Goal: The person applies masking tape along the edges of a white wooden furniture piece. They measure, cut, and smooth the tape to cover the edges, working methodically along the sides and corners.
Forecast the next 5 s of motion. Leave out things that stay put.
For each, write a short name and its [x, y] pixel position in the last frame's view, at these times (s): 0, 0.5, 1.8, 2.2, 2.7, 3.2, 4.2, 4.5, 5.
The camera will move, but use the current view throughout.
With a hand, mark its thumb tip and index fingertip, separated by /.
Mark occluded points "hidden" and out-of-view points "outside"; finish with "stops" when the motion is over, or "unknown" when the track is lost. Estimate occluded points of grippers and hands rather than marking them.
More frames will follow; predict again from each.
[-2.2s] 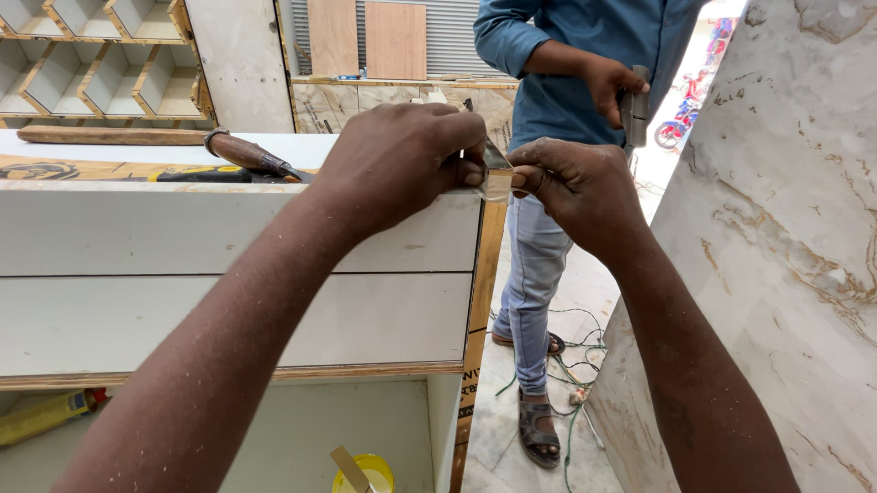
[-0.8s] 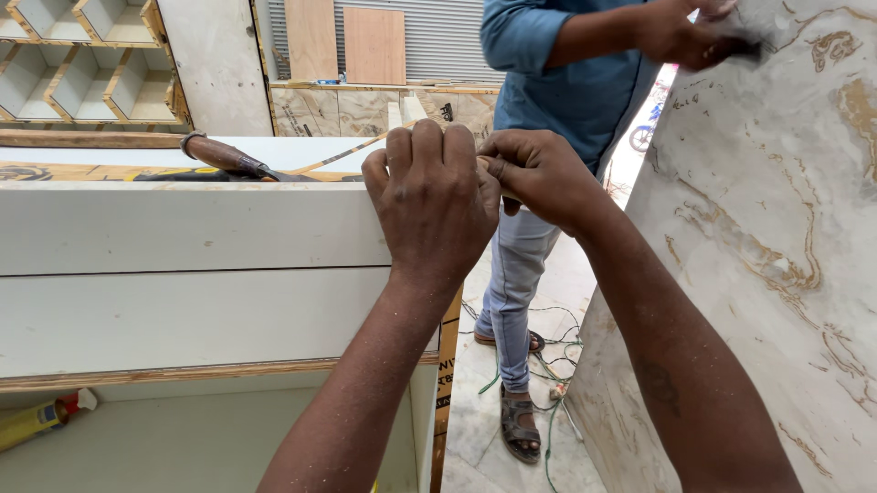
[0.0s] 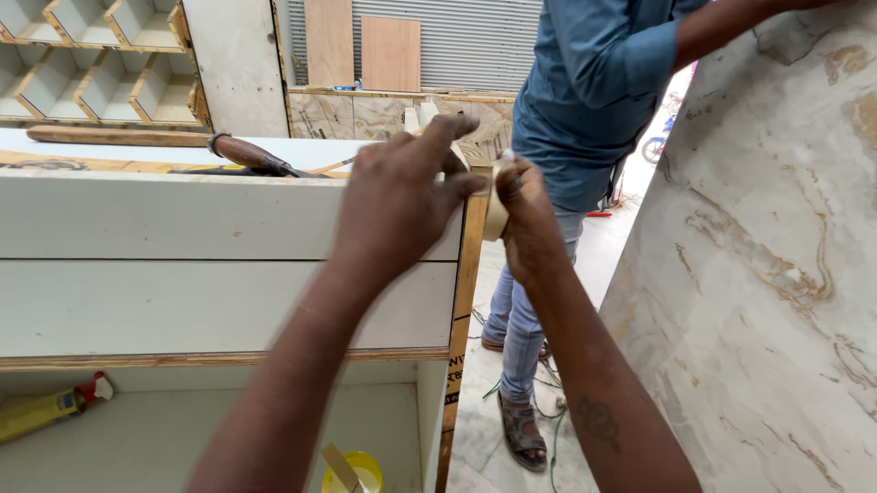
roll of cream masking tape: [497, 203] [498, 179] [498, 199] [519, 205] [538, 208] [531, 208] [513, 255] stops
left hand: [481, 183]/[465, 135] [466, 187]/[458, 157] [463, 174]/[467, 149] [485, 195]/[465, 165] [484, 186]/[463, 168] [482, 189]/[463, 168] [482, 221]/[467, 168] stops
right hand: [513, 168]/[506, 157] [487, 171]/[494, 149] [510, 169]/[495, 155] [518, 192]/[537, 161] [509, 216]/[546, 185] [509, 210]/[546, 170] [473, 258]/[526, 223] stops

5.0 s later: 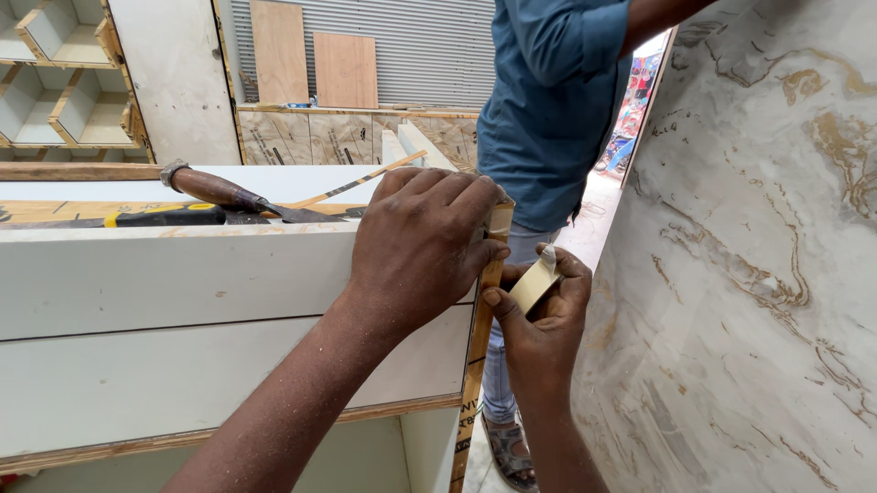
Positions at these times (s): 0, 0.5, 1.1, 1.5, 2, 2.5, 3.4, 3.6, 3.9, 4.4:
roll of cream masking tape: [532, 285] [532, 286] [529, 288] [539, 296] [511, 340] [513, 343] [519, 335] [516, 339] [519, 334] [521, 332]
left hand: [503, 251]/[488, 201] [504, 252]/[487, 203] [507, 257]/[486, 195] [505, 266]/[482, 186] [501, 278]/[481, 200] [502, 273]/[485, 201] [469, 449]/[446, 432] [479, 434]/[451, 423] [477, 425]/[456, 430] [475, 422]/[458, 429]
right hand: [488, 289]/[541, 253] [488, 288]/[540, 253] [492, 290]/[535, 255] [497, 300]/[545, 259] [474, 343]/[520, 306] [475, 341]/[522, 310] [474, 339]/[523, 301] [474, 338]/[524, 303] [475, 337]/[526, 299] [478, 337]/[528, 296]

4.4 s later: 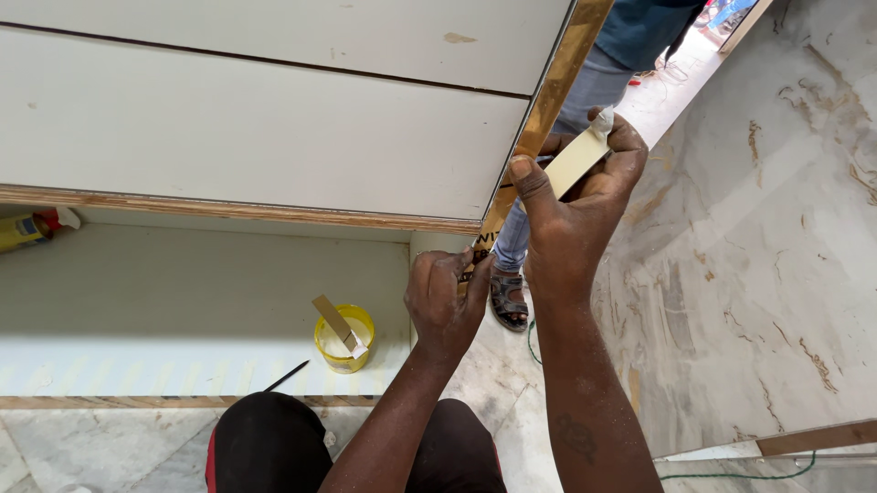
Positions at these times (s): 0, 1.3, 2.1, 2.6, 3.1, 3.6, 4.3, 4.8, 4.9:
roll of cream masking tape: [575, 162] [570, 157] [508, 281] [515, 297] [573, 257] [562, 249] [542, 207] [529, 195] [530, 192]
left hand: [488, 257]/[468, 260] [476, 255]/[463, 255] [478, 294]/[470, 274] [460, 294]/[454, 292] [434, 265]/[429, 262] [434, 245]/[433, 240] [447, 233]/[449, 224] [454, 236]/[460, 239] [454, 232]/[460, 233]
right hand: [519, 158]/[599, 116] [534, 166]/[579, 124] [496, 309]/[481, 267] [479, 324]/[472, 274] [535, 277]/[540, 262] [531, 260]/[541, 249] [513, 225]/[522, 218] [500, 214]/[505, 206] [499, 214]/[502, 203]

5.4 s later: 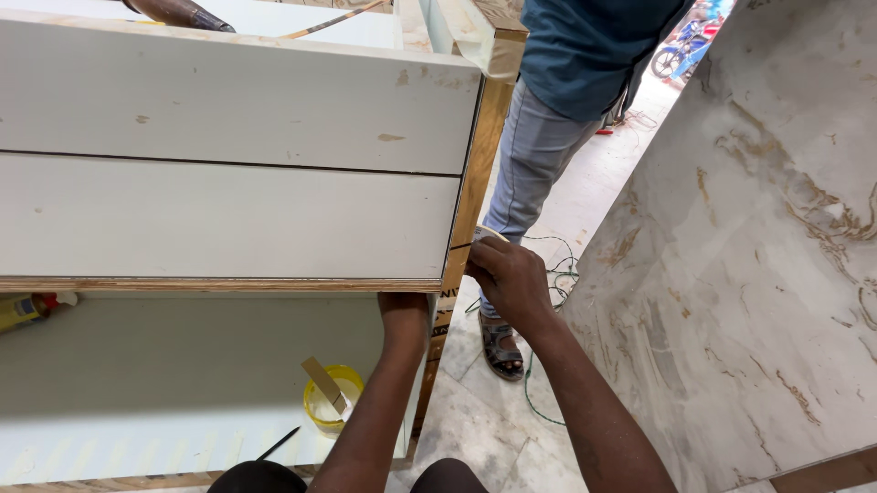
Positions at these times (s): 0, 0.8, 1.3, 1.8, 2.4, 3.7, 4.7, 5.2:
roll of cream masking tape: [489, 242] [470, 260] [460, 270] [495, 222] [601, 76] [557, 356] outside [423, 485]
left hand: [416, 274]/[411, 265] [456, 289]/[426, 302] [461, 288]/[423, 290] [429, 317]/[431, 308] [483, 93]/outside [442, 258]/[450, 245] [399, 464]/[397, 454] [406, 463]/[402, 461]
right hand: [459, 266]/[463, 254] [464, 265]/[458, 254] [459, 268]/[453, 258] [454, 251]/[452, 243] [565, 86]/[639, 25] [532, 357]/[574, 334] outside/[441, 490] [411, 484]/[435, 475]

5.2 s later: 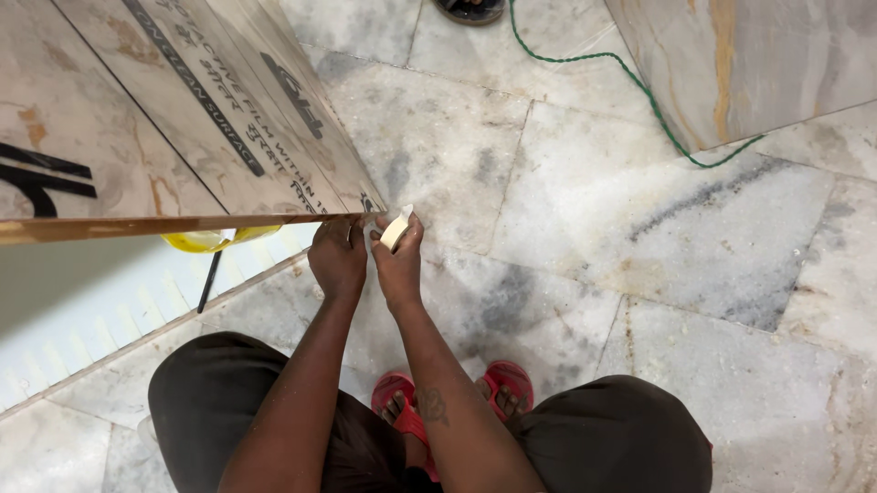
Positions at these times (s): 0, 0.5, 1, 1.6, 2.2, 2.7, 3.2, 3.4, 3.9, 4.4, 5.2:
roll of cream masking tape: [395, 231] [389, 224] [389, 226] [394, 220] [440, 192] [448, 206] [404, 246] [412, 236] [415, 201] [405, 180] [394, 157]
left hand: [358, 223]/[353, 221] [359, 222]/[356, 219] [365, 239]/[357, 218] [374, 243]/[355, 215] [361, 246]/[353, 217] [367, 234]/[358, 228] [385, 249]/[385, 245] [377, 246]/[377, 246] [355, 242]/[351, 238] [345, 232]/[340, 231] [342, 212]/[337, 204]
right hand: [377, 241]/[408, 211] [377, 241]/[399, 200] [376, 240]/[399, 199] [382, 233]/[406, 193] [414, 204]/[403, 181] [434, 227]/[406, 207] [393, 268]/[362, 243] [395, 265]/[369, 227] [391, 232]/[387, 215] [384, 216]/[386, 207] [381, 194]/[379, 192]

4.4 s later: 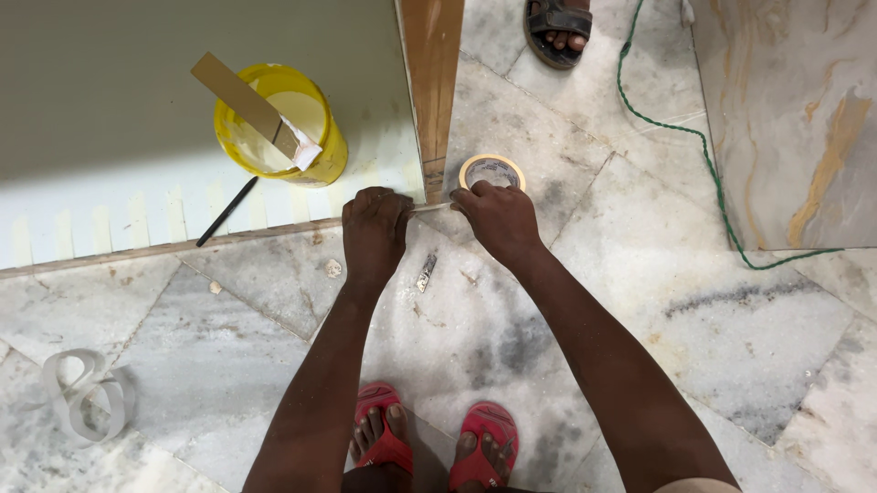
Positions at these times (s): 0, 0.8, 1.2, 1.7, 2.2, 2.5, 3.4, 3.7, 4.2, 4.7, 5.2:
roll of cream masking tape: [491, 178] [484, 153] [475, 135] [473, 132] [474, 136] [473, 156] [472, 210] [466, 203] [461, 181] [471, 208] [470, 206]
left hand: [410, 210]/[407, 207] [410, 188]/[410, 179] [408, 186]/[405, 155] [398, 166]/[383, 135] [441, 191]/[412, 174] [442, 179]/[426, 170] [424, 214]/[407, 197] [423, 218]/[410, 197] [421, 226]/[412, 196] [421, 227]/[410, 200] [441, 211]/[413, 191]
right hand: [455, 208]/[458, 199] [457, 185]/[453, 183] [444, 173]/[449, 170] [443, 169]/[446, 163] [445, 172]/[445, 164] [449, 165]/[440, 165] [454, 216]/[476, 190] [452, 221]/[469, 182] [452, 202]/[460, 163] [461, 221]/[482, 188] [453, 211]/[480, 186]

